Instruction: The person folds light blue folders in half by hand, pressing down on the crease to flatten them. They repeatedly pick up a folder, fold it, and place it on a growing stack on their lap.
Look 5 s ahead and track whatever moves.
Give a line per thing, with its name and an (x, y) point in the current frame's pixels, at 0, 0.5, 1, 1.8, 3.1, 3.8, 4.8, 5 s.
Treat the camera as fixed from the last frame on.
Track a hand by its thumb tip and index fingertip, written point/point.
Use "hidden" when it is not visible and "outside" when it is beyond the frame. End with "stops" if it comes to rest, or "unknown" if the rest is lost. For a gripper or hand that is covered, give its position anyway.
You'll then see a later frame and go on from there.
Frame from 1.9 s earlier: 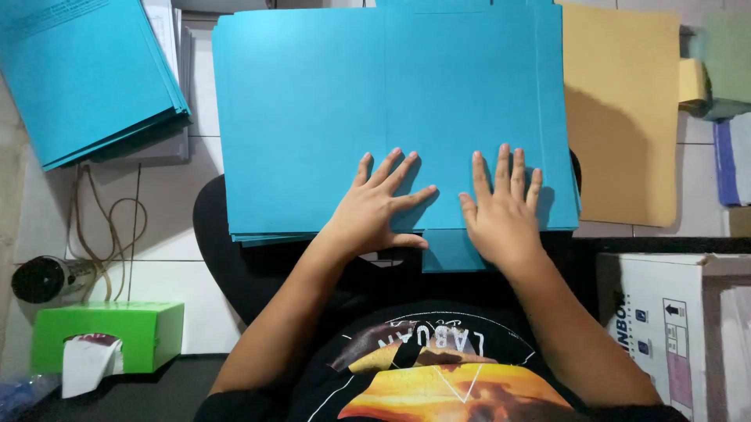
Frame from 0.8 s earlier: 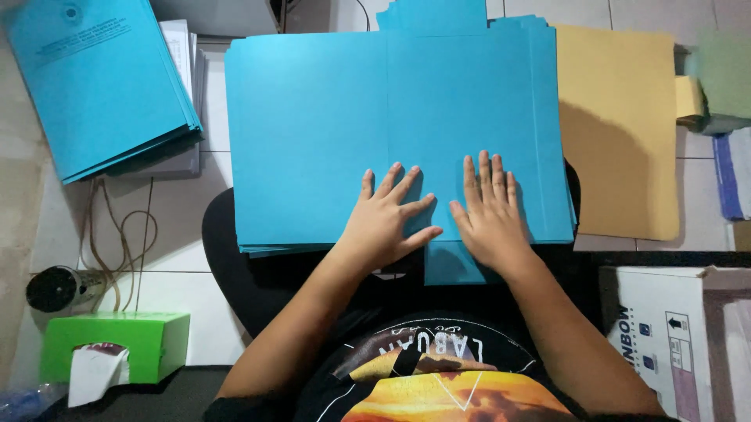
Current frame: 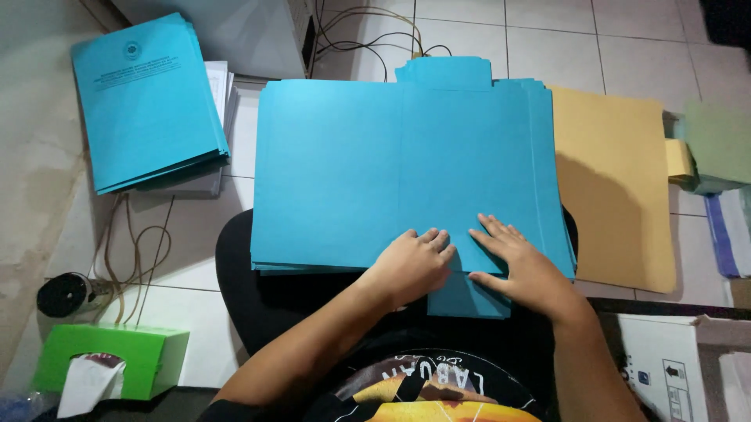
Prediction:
light blue paper folder: (401, 173) (384, 164) (354, 162) (350, 161) (350, 158) (349, 160) (385, 175) (454, 224)
left hand: (446, 268)/(456, 245) (438, 261)/(446, 243) (390, 251)/(422, 227) (436, 265)/(469, 248) (438, 260)/(469, 244) (434, 262)/(465, 244) (457, 273)/(493, 269) (448, 289)/(486, 298)
right hand: (468, 277)/(466, 231) (471, 259)/(448, 247) (526, 227)/(517, 202) (468, 216)/(473, 180) (465, 229)/(474, 190) (460, 125)/(474, 93) (557, 191)/(558, 173) (584, 181)/(580, 173)

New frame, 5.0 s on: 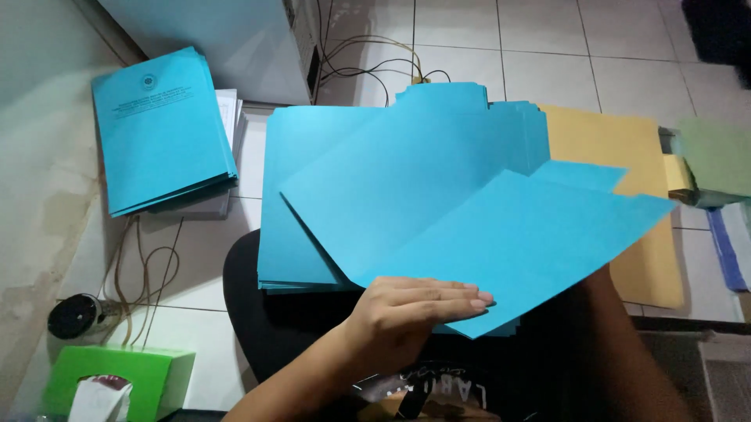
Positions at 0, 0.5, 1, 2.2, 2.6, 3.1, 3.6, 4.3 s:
light blue paper folder: (452, 240) (418, 177) (415, 187) (416, 187) (410, 187) (417, 186) (417, 187) (407, 189)
left hand: (444, 302)/(481, 310) (320, 155)/(316, 138) (353, 173)/(341, 156) (367, 161)/(344, 139) (400, 165)/(377, 136) (378, 159)/(356, 136) (380, 159)/(354, 136) (355, 166)/(329, 145)
right hand: (577, 196)/(573, 189) (519, 173)/(531, 154) (495, 186)/(513, 168) (463, 149)/(479, 122) (410, 167)/(425, 133) (452, 162)/(471, 129) (459, 159)/(479, 127) (416, 159)/(427, 126)

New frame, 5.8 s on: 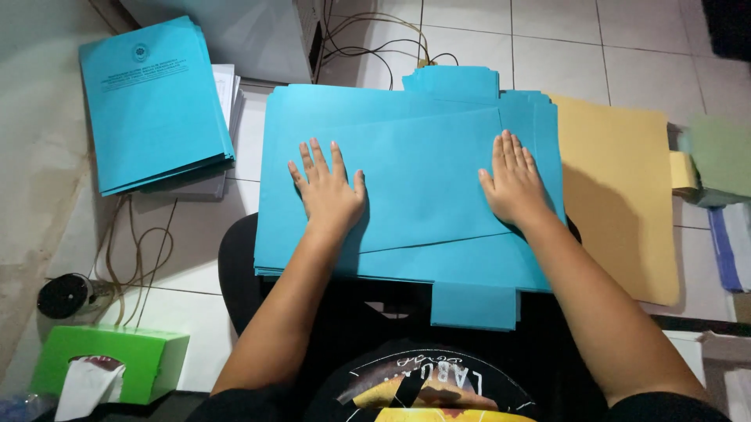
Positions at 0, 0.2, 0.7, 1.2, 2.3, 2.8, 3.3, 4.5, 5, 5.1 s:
light blue paper folder: (417, 179) (416, 180) (416, 181) (438, 176) (368, 87) (145, 95) (153, 101) (187, 122) stops
left hand: (360, 173)/(332, 147) (427, 229)/(413, 189) (402, 216)/(396, 182) (404, 248)/(414, 208) (360, 209)/(365, 196) (186, 159)/(192, 165) (177, 159)/(176, 169) unknown
right hand: (480, 173)/(498, 142) (479, 175)/(500, 145) (489, 222)/(524, 193) (553, 183)/(546, 169) (432, 158)/(429, 150) (393, 188)/(387, 187) (390, 190)/(386, 189) (475, 270)/(468, 253) (472, 325)/(466, 265) (472, 325)/(466, 265)

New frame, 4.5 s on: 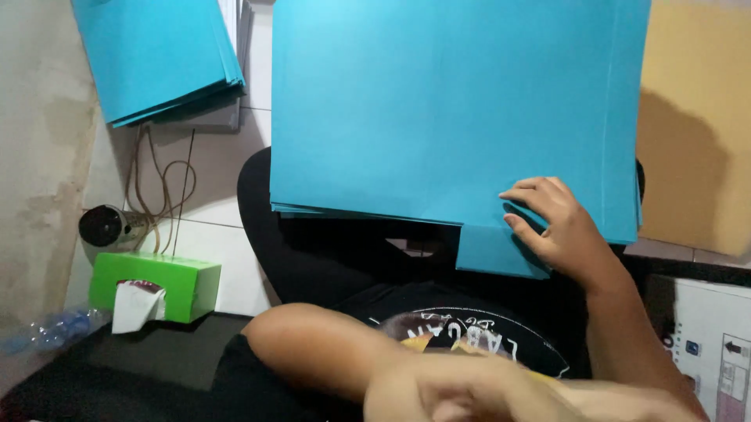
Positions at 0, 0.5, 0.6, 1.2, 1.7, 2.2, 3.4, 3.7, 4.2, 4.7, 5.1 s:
light blue paper folder: (444, 105) (444, 105) (444, 105) (429, 113) (431, 110) (431, 109) (427, 110) (426, 110) (424, 110) (420, 105) (409, 99)
right hand: (501, 221)/(494, 201) (493, 279)/(491, 215) (493, 280)/(490, 215) (498, 284)/(495, 218) (514, 241)/(512, 229) (534, 226)/(526, 206) (482, 200)/(495, 156) (508, 200)/(531, 158) (485, 229)/(488, 181) (520, 232)/(513, 195) (512, 212)/(493, 192)

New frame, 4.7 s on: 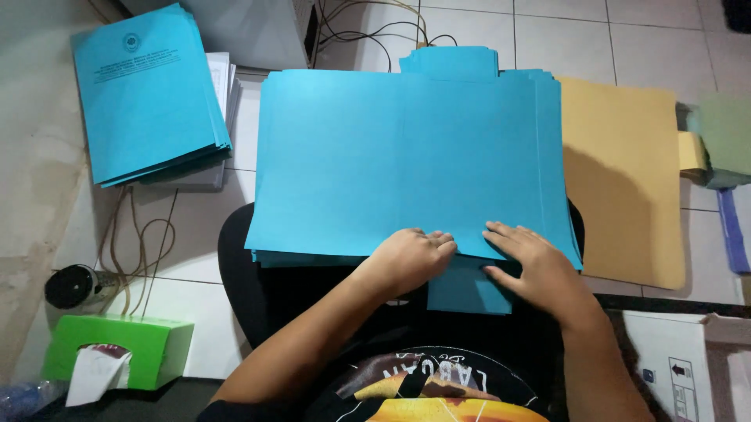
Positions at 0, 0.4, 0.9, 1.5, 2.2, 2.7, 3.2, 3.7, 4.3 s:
light blue paper folder: (399, 162) (389, 156) (355, 161) (346, 155) stops
left hand: (439, 254)/(448, 245) (429, 252)/(451, 220) (403, 254)/(432, 223) (442, 255)/(472, 230) (441, 255)/(467, 230) (447, 256)/(468, 227) (440, 252)/(466, 227) stops
right hand: (491, 268)/(482, 236) (482, 249)/(464, 232) (516, 227)/(538, 193) (477, 233)/(471, 199) (464, 183)/(470, 146) (458, 101)/(468, 66) (463, 159)/(469, 123) (468, 213)/(472, 175) (456, 104)/(468, 71)

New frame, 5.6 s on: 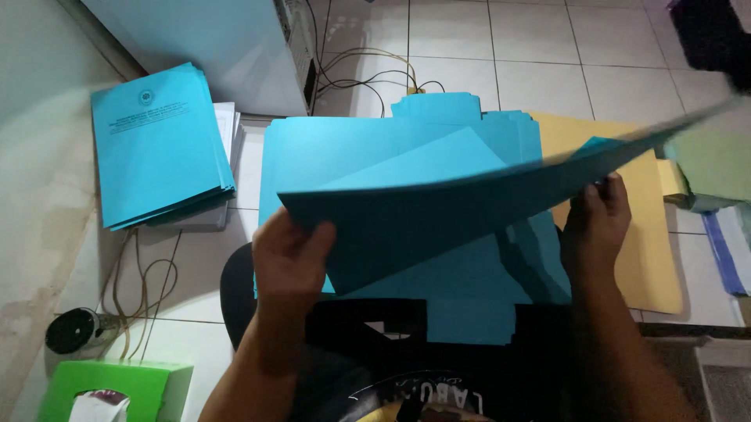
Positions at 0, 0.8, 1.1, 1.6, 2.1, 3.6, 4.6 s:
light blue paper folder: (446, 205) (409, 182) (409, 184) (408, 181) (412, 185) (406, 187) (398, 187)
left hand: (327, 230)/(332, 213) (329, 170)/(318, 153) (391, 183)/(368, 156) (400, 178)/(390, 149) (378, 169)/(361, 144) (357, 172)/(322, 150) (353, 191)/(331, 167)
right hand: (570, 188)/(573, 182) (489, 180)/(499, 164) (490, 184)/(502, 168) (406, 183)/(397, 157) (444, 149)/(466, 119) (452, 165)/(470, 133) (423, 148)/(441, 118)

